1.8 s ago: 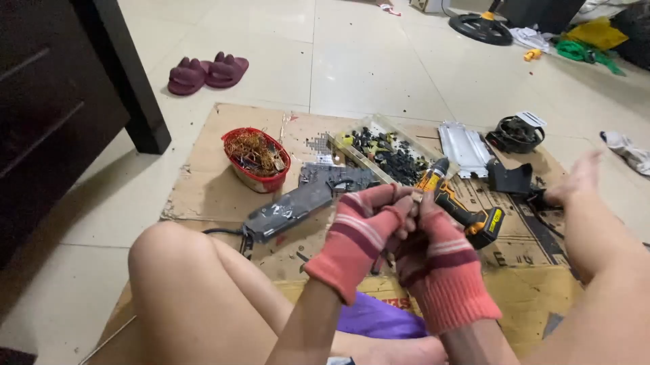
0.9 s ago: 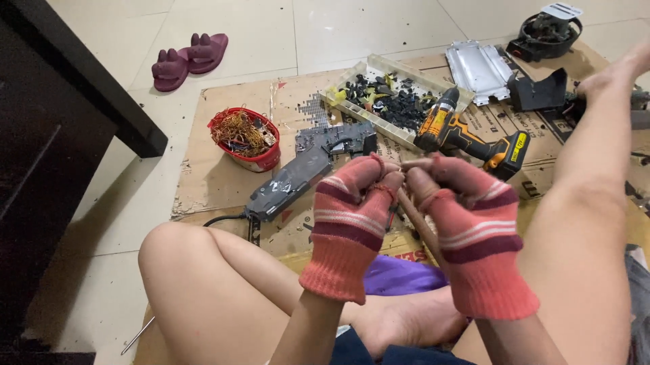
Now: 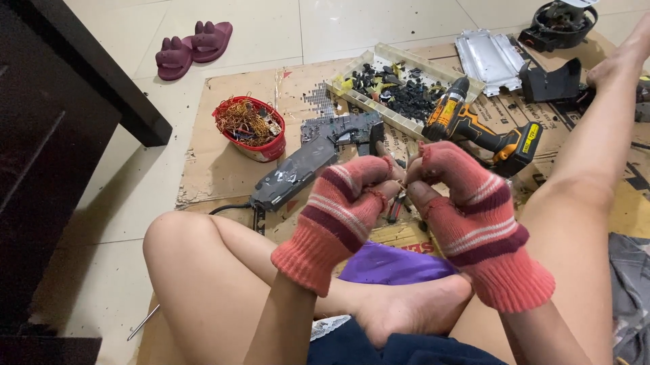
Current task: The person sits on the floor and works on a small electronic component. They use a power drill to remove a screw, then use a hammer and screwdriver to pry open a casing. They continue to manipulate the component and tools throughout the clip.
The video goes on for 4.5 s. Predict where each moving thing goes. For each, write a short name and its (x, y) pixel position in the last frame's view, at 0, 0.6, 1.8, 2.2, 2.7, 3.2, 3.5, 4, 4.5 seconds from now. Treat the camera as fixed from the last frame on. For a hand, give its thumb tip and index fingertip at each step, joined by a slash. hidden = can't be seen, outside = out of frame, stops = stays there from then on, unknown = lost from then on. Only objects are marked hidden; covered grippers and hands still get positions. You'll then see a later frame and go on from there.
small copper-wound component: (402, 182) (390, 179) (387, 178) (385, 180) (385, 183) (395, 183) stops
left hand: (393, 190)/(401, 184) (379, 188)/(381, 179) (397, 187)/(392, 182) (392, 187)/(384, 176) (388, 195)/(383, 185) (390, 198)/(398, 176) (403, 198)/(404, 171) (403, 194)/(398, 175) (398, 194)/(391, 180)
right hand: (416, 195)/(413, 182) (404, 187)/(401, 175) (399, 177)/(393, 177) (404, 177)/(397, 164) (393, 175)/(385, 184) (403, 172)/(388, 175) (409, 178)/(393, 179) (408, 181)/(395, 182) (402, 183)/(394, 192)

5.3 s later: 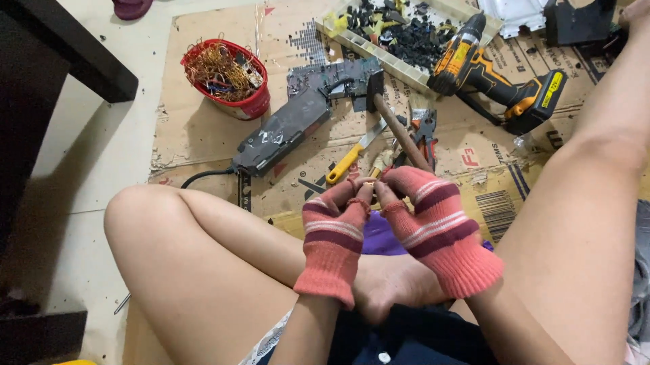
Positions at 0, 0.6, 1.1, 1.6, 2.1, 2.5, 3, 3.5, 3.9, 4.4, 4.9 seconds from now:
small copper-wound component: (371, 179) (347, 183) (320, 168) (314, 145) (307, 147) (326, 160) (321, 169) (314, 170) (312, 147) (318, 121) (328, 126)
yellow and black power drill: (485, 73) (485, 73) (485, 73) (485, 73) (485, 73) (485, 73) (485, 73) (478, 68) (496, 59) (490, 186) (494, 193)
screwdriver with wrapped handle: (382, 162) (378, 157) (364, 167) (400, 196) (397, 194) (378, 181) stops
left hand: (370, 187)/(369, 181) (349, 178)/(348, 175) (311, 163)/(312, 159) (297, 149)/(310, 145) (290, 149)/(311, 150) (315, 156)/(320, 156) (307, 163)/(316, 169) (311, 166)/(315, 169) (309, 145)/(308, 145) (317, 128)/(311, 125) (316, 119)/(318, 120)
right hand: (382, 184)/(376, 191) (370, 165)/(381, 163) (378, 168)/(365, 157) (398, 214)/(404, 193) (393, 217)/(402, 194) (400, 168)/(421, 132) (443, 116)/(440, 99) (474, 98)/(492, 66) (473, 93)/(472, 99) (481, 245)/(434, 218) (480, 250)/(431, 207)

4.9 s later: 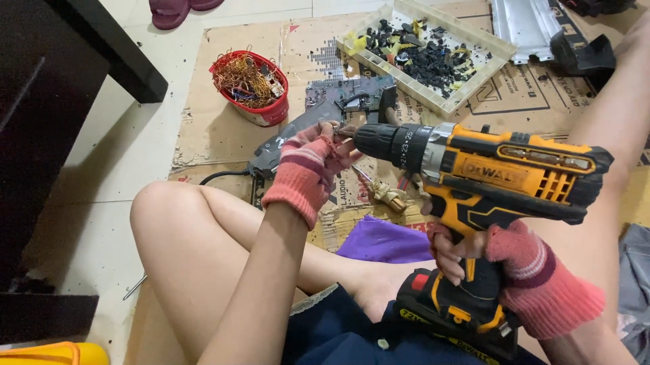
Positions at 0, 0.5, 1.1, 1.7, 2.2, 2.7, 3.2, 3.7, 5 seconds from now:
small copper-wound component: (337, 132) (336, 127) (337, 133) (337, 136) (337, 137) (337, 138) (337, 138) (338, 138) (307, 170)
yellow and black power drill: (482, 198) (483, 199) (474, 204) (472, 205) (473, 207) (471, 209) (471, 211) (472, 213) (464, 69)
left hand: (326, 125)/(328, 126) (330, 127)/(332, 128) (329, 131)/(330, 131) (331, 135)/(330, 135) (332, 138)/(330, 135) (332, 136)/(331, 137) (331, 137)/(328, 138) (333, 137)/(333, 138) (306, 171)/(307, 172)
right hand: (467, 250)/(426, 210) (475, 252)/(435, 214) (469, 250)/(432, 212) (471, 253)/(434, 223) (466, 252)/(426, 217) (469, 252)/(426, 217) (463, 257)/(435, 232) (465, 260)/(428, 220) (463, 90)/(478, 60)

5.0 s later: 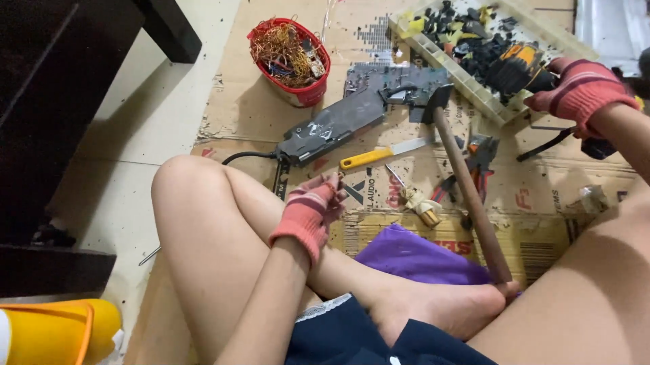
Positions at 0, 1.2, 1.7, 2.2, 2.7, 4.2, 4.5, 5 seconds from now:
small copper-wound component: (338, 177) (349, 164) (351, 138) (354, 115) (354, 115) hidden hidden hidden
yellow and black power drill: (533, 79) (541, 103) stops
wooden-handled hammer: (463, 174) (463, 174) (464, 145) (408, 157) (373, 157) (379, 185) (384, 188) (447, 219)
left hand: (335, 175)/(336, 176) (350, 168)/(352, 167) (340, 105)/(332, 104) (311, 151)/(289, 140) (315, 159)/(293, 141) (320, 151)/(297, 132) (323, 152)/(296, 132) (327, 156)/(296, 125)
right hand: (528, 105)/(552, 71) (425, 192)/(441, 162) (445, 188)/(461, 184) (409, 178)/(409, 144) (389, 168)/(391, 146) (403, 186)/(409, 172) (426, 178)/(423, 173) (445, 207)/(439, 202)

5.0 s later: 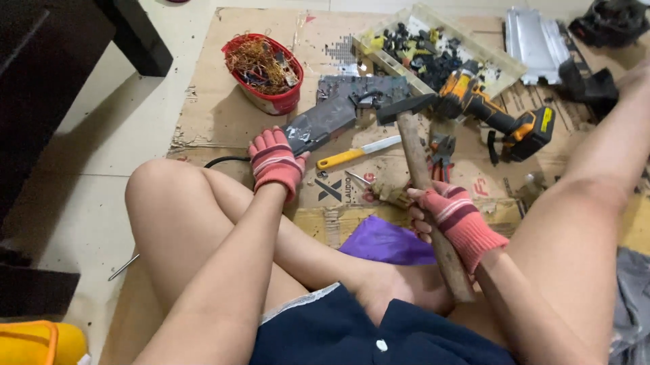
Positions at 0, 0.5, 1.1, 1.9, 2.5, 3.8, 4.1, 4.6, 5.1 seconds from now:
wooden-handled hammer: (418, 167) (420, 168) (430, 160) (428, 168) (420, 165) (353, 148) (369, 59) (403, 131) (413, 143)
black power adapter with cord: (315, 125) (324, 120) (316, 131) (321, 123) (327, 123) (301, 131) (306, 131) (307, 126) (317, 119)
left hand: (305, 156)/(275, 127) (329, 143)/(305, 107) (319, 158)/(302, 121) (306, 134)/(296, 122) (324, 119)/(320, 116) (283, 141)/(262, 123) (284, 144)/(260, 125) (287, 151)/(260, 130) (298, 138)/(272, 116)
right hand: (415, 192)/(410, 190) (424, 200)/(414, 191) (425, 187)/(418, 182) (426, 191)/(418, 180) (422, 190)/(412, 184) (357, 172)/(357, 145) (366, 108)/(368, 73) (404, 171)/(395, 123) (403, 163)/(412, 141)

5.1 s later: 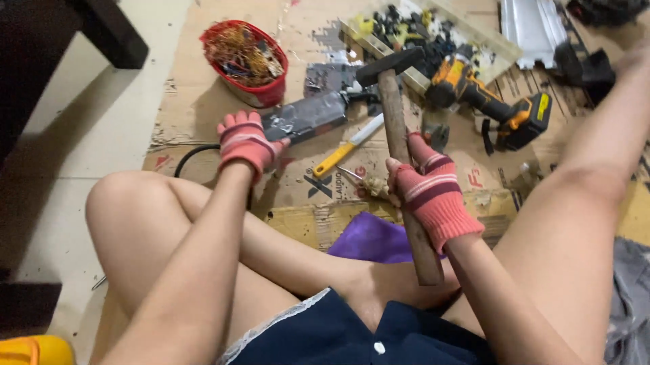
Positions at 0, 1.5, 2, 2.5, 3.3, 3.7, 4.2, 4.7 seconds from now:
small copper-wound component: hidden hidden hidden (357, 53) (432, 63) (436, 58) (427, 59) (430, 70)
wooden-handled hammer: (398, 142) (397, 170) (400, 176) (416, 196) stops
black power adapter with cord: (297, 121) (334, 107) (334, 107) (334, 107) hidden hidden hidden hidden
left hand: (283, 140)/(255, 118) (286, 105)/(282, 101) (285, 98)/(282, 94) (356, 59)/(350, 53) (442, 96)/(441, 74) (442, 87)/(446, 69) (432, 85)/(434, 88) (434, 89)/(417, 76)
right hand: (390, 164)/(398, 139) (392, 188)/(403, 170) (400, 194)/(408, 175) (412, 93)/(398, 74) (478, 86)/(462, 55) (470, 92)/(462, 46) (469, 84)/(455, 56) (468, 85)/(451, 75)

